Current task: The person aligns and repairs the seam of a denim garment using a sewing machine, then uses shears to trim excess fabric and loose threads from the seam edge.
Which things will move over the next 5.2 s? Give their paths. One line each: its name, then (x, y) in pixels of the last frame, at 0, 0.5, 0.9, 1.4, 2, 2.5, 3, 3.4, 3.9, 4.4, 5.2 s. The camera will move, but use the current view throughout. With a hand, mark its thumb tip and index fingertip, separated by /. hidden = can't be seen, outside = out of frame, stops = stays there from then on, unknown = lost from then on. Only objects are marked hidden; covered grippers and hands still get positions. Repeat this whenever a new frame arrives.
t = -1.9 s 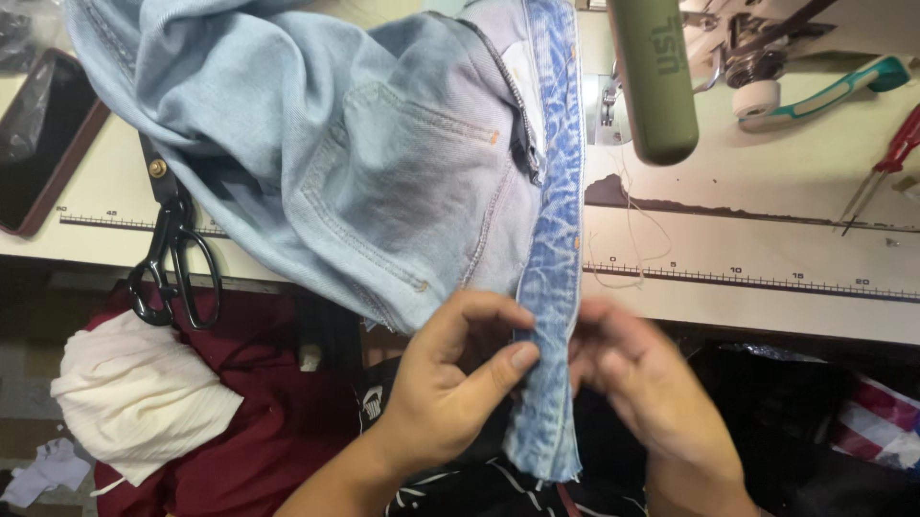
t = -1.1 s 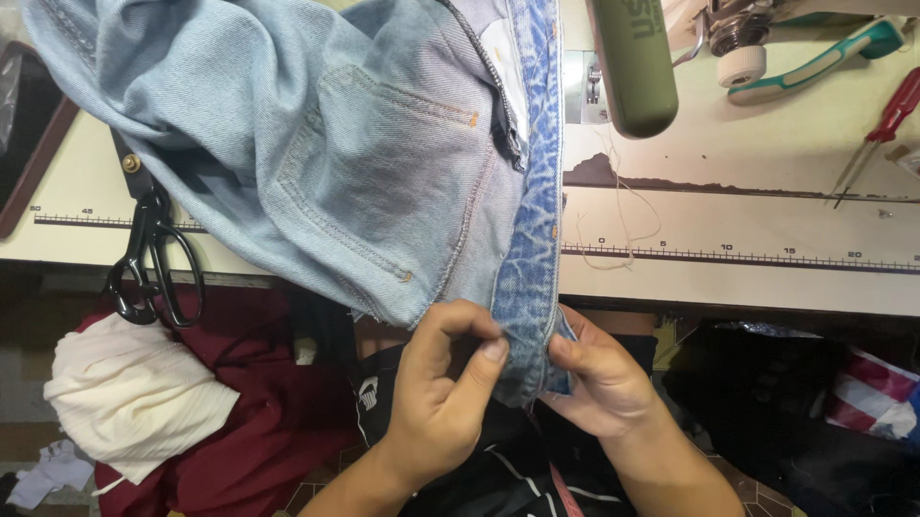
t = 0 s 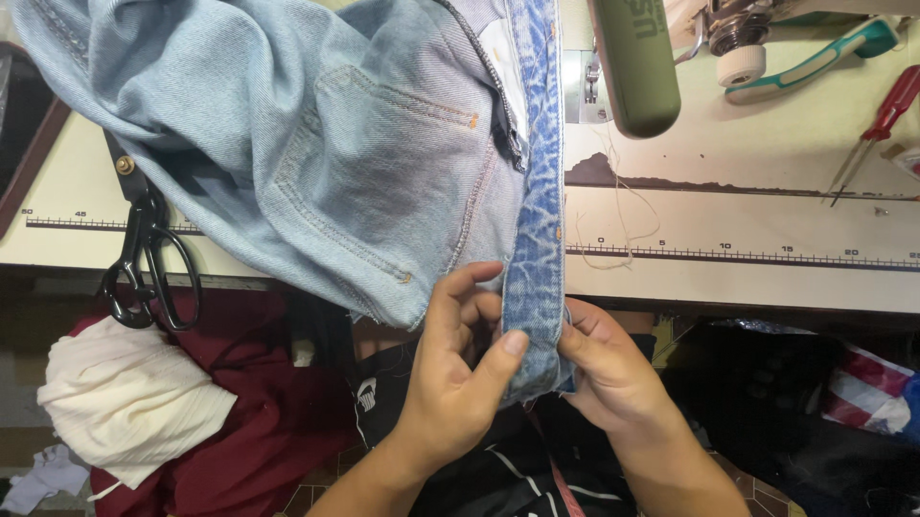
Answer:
light blue denim jeans: (326, 151) (326, 149) (324, 150) (324, 148) (328, 145) (331, 141) (334, 139) (347, 137) stops
left hand: (520, 337)/(500, 270) (526, 317)/(510, 293) (524, 320)/(512, 289) (532, 315)/(515, 286) (551, 325)/(529, 290) (550, 319)/(528, 288) (588, 327)/(562, 280) (574, 362)/(632, 318) (616, 306)/(608, 306) (614, 314)/(613, 310) (613, 304)/(608, 306)
right hand: (556, 328)/(516, 316) (560, 317)/(521, 308) (564, 323)/(514, 297) (567, 313)/(530, 313) (590, 345)/(561, 327) (569, 346)/(584, 340) (607, 336)/(618, 329) (619, 337)/(629, 328) (627, 317)/(635, 310) (618, 317)/(625, 322) (617, 307)/(634, 305)

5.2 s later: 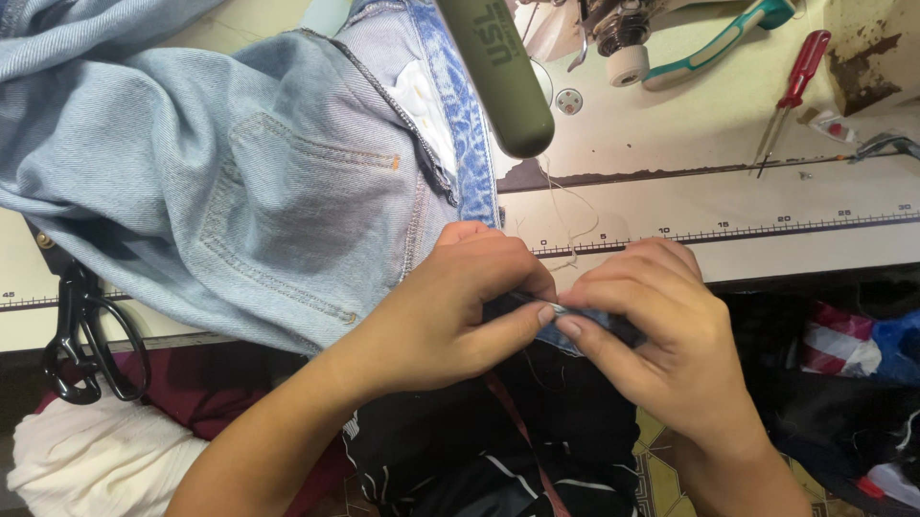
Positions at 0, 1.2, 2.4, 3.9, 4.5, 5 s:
left hand: (547, 313)/(544, 315) (544, 325)/(542, 314) (576, 348)/(576, 342) (558, 306)/(544, 302) (542, 294)/(544, 299) (568, 304)/(555, 304)
right hand: (555, 314)/(571, 309) (584, 327)/(588, 305) (588, 353)/(605, 336) (597, 345)/(601, 303) (573, 304)/(577, 310) (570, 310)/(580, 304)

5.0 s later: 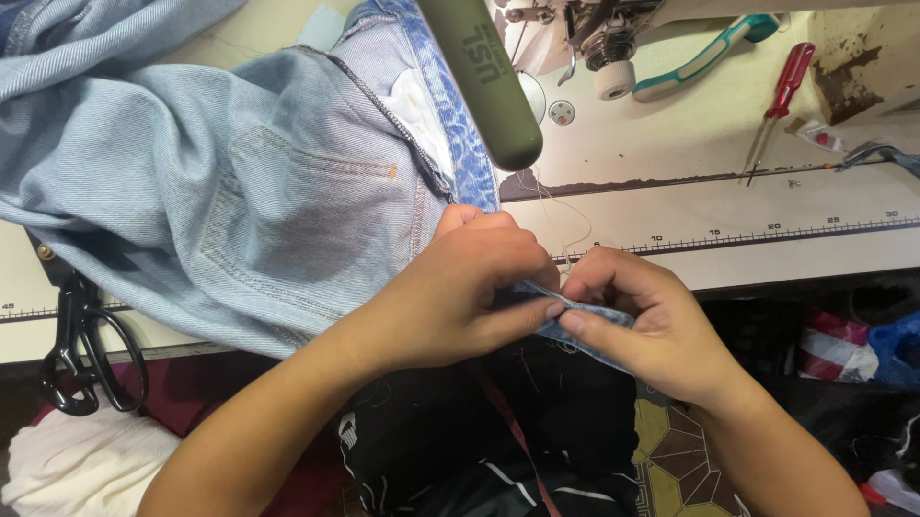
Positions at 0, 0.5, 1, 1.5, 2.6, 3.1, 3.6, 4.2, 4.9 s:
left hand: (561, 311)/(550, 311) (550, 292)/(547, 305) (544, 304)/(541, 311) (542, 295)/(541, 308) (531, 249)/(497, 248) (519, 195)/(475, 232) (478, 212)/(471, 233) (476, 289)/(458, 289) (356, 403)/(313, 367)
right hand: (565, 317)/(574, 311) (561, 304)/(570, 305) (571, 316)/(577, 308) (564, 317)/(575, 315) (620, 277)/(603, 263) (562, 267)/(565, 266) (652, 255)/(661, 210) (563, 314)/(560, 303) (607, 401)/(600, 396)

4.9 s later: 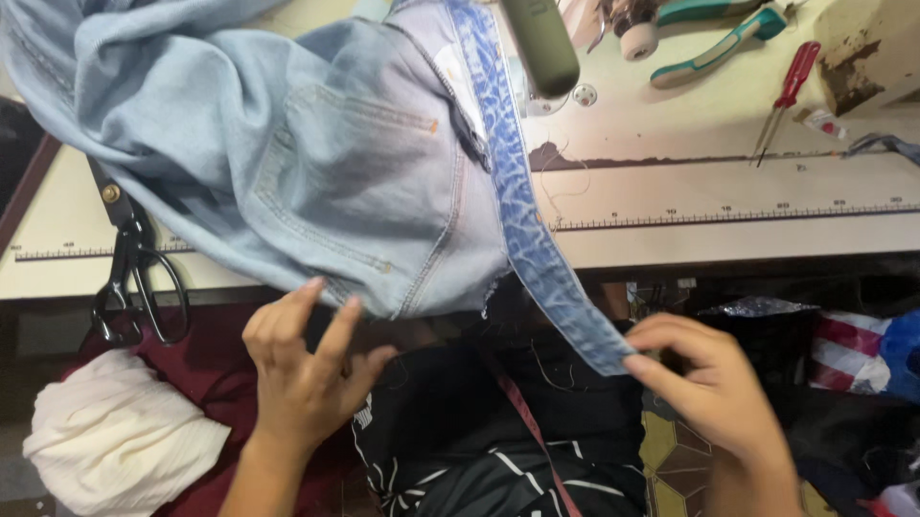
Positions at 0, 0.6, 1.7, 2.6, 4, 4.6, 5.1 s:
light blue denim jeans: (306, 151) (321, 163) (325, 207) (331, 227) (325, 309) (322, 300) (321, 320)
left hand: (390, 347)/(356, 303) (376, 339)/(380, 346) (422, 394)/(406, 371) (425, 316)/(411, 305) (518, 417)/(545, 400) (554, 390)/(540, 367) (521, 391)/(514, 383)
right hand: (627, 361)/(621, 357) (557, 367)/(553, 340) (556, 329)/(520, 334) (503, 350)/(546, 302) (537, 365)/(585, 371) (530, 403)/(521, 416) (550, 404)/(545, 413)

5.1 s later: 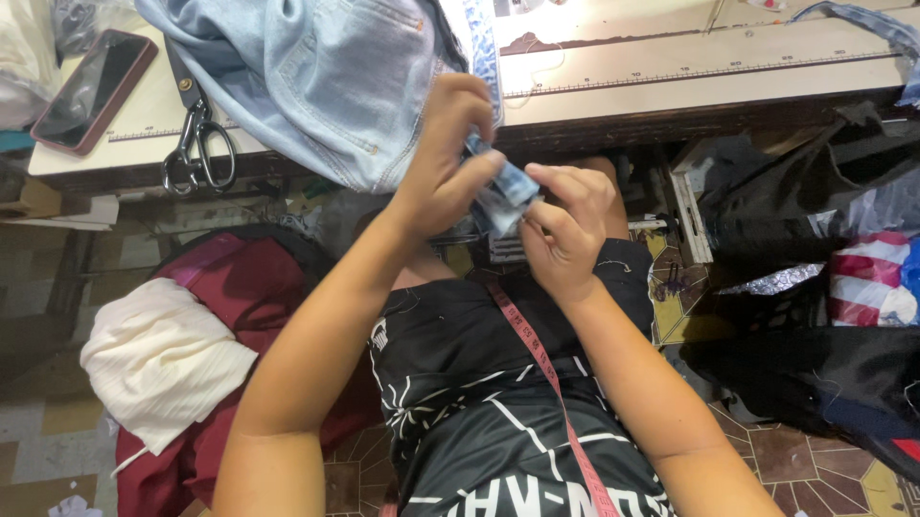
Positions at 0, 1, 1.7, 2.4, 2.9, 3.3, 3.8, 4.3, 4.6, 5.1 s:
light blue denim jeans: (333, 72) (332, 79) (336, 59) (357, 66) (357, 67) (361, 71) (357, 72) stops
left hand: (496, 155)/(488, 143) (451, 235)/(456, 197) (384, 91)/(376, 93) (473, 156)/(492, 157) (515, 106)/(513, 95) (557, 151)/(528, 132) (544, 148)/(503, 140) (512, 131)/(492, 147) (520, 144)/(491, 154) (527, 152)/(498, 156)
right hand: (528, 201)/(524, 211) (517, 192)/(524, 196) (446, 278)/(488, 209) (574, 161)/(588, 147) (571, 182)/(582, 179) (580, 187)/(583, 166) (595, 188)/(582, 179) (592, 188)/(575, 175) (577, 193)/(570, 171) (565, 208)/(570, 172)

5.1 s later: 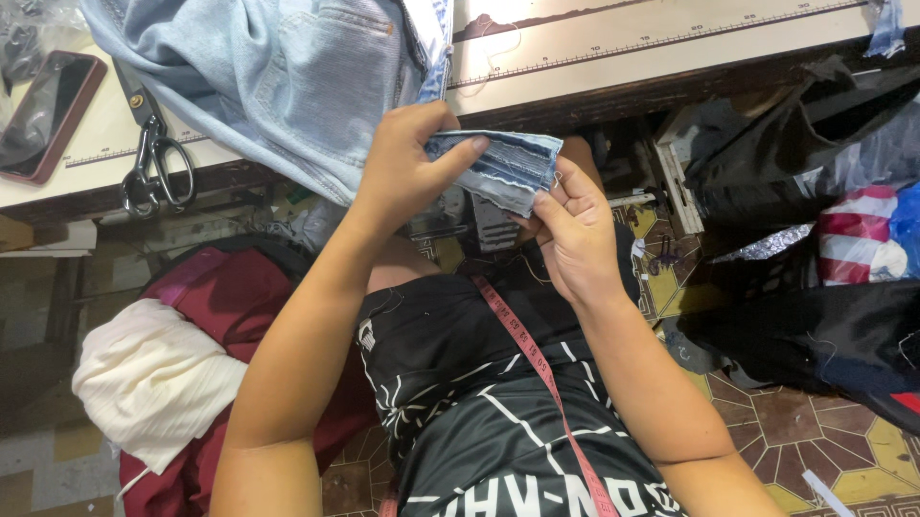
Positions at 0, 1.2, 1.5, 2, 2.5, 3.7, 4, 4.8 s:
light blue denim jeans: (299, 79) (302, 83) (301, 82) (298, 93) (295, 93) (276, 22) (288, 44) (289, 33)
left hand: (485, 140)/(457, 146) (498, 152)/(467, 153) (493, 208)/(487, 190) (498, 193)/(508, 188) (470, 150)/(478, 151) (471, 99)/(469, 99) (487, 130)/(485, 137) (499, 110)/(493, 116)
right hand: (533, 193)/(535, 156) (544, 184)/(536, 155) (540, 187)/(532, 171) (563, 174)/(548, 155) (516, 166)/(513, 168) (511, 112)/(499, 99) (542, 133)/(531, 152) (555, 105)/(551, 108)

